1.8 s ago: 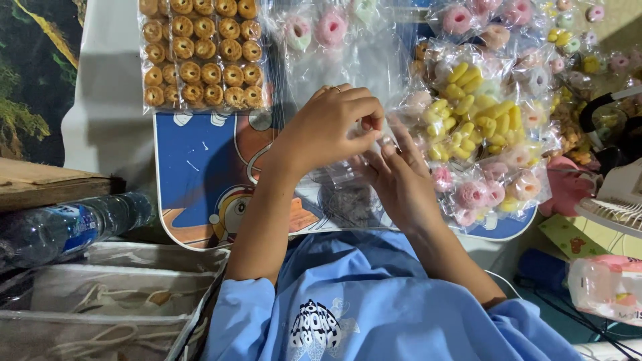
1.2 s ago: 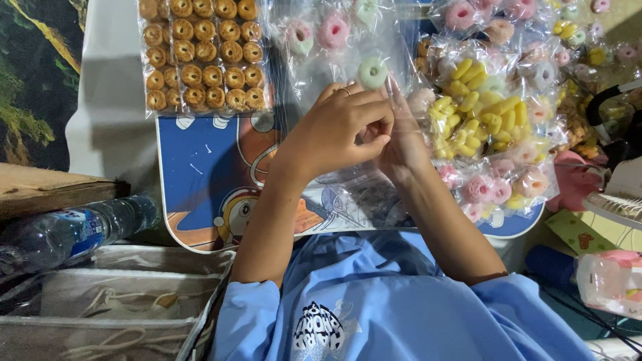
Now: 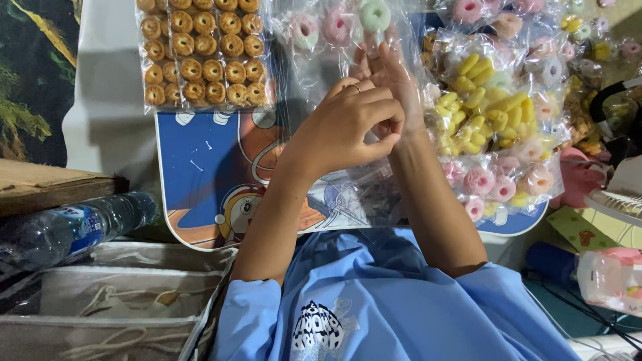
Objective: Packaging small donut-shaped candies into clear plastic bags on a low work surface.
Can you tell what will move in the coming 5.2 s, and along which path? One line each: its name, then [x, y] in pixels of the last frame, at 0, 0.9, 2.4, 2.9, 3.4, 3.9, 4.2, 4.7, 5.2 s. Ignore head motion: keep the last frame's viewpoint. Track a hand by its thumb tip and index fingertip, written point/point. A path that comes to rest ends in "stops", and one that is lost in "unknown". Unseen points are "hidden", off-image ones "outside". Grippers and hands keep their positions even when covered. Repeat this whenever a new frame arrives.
large clear plastic bag: [346, 85] [344, 89] [360, 88] [354, 87] [352, 94] stops
left hand: [393, 130]/[392, 132] [394, 133]/[390, 134] [368, 25]/outside [369, 30]/[380, 4] [368, 29]/[379, 5] [376, 36]/[381, 5] [377, 36]/[381, 4] [337, 10]/outside [337, 17]/[348, 1]
right hand: [383, 43]/[369, 40] [387, 46]/[376, 29] [351, 85]/[350, 50] [347, 69]/[347, 32] [378, 126]/[355, 74] [348, 88]/[350, 46] [348, 75]/[352, 34] [347, 70]/[368, 28] [358, 57]/[362, 26]

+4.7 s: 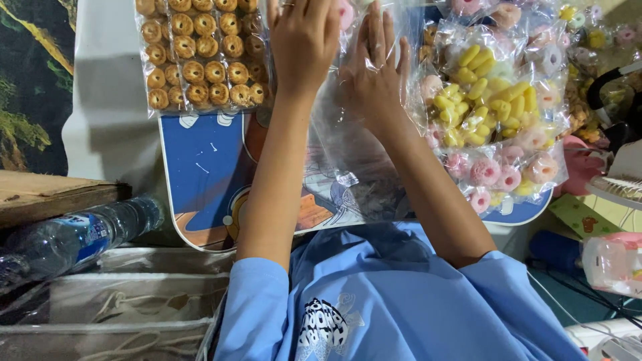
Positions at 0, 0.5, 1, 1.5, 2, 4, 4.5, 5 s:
left hand: [334, 2]/outside [334, 9]/outside [335, 11]/outside [319, 6]/[326, 3] [331, 16]/outside unknown
right hand: [346, 63]/[365, 21] [356, 50]/[359, 19] [354, 130]/[353, 43] [333, 84]/[337, 42] [366, 82]/[341, 31] [322, 94]/[328, 52] [334, 97]/[320, 41] [331, 76]/[320, 53]

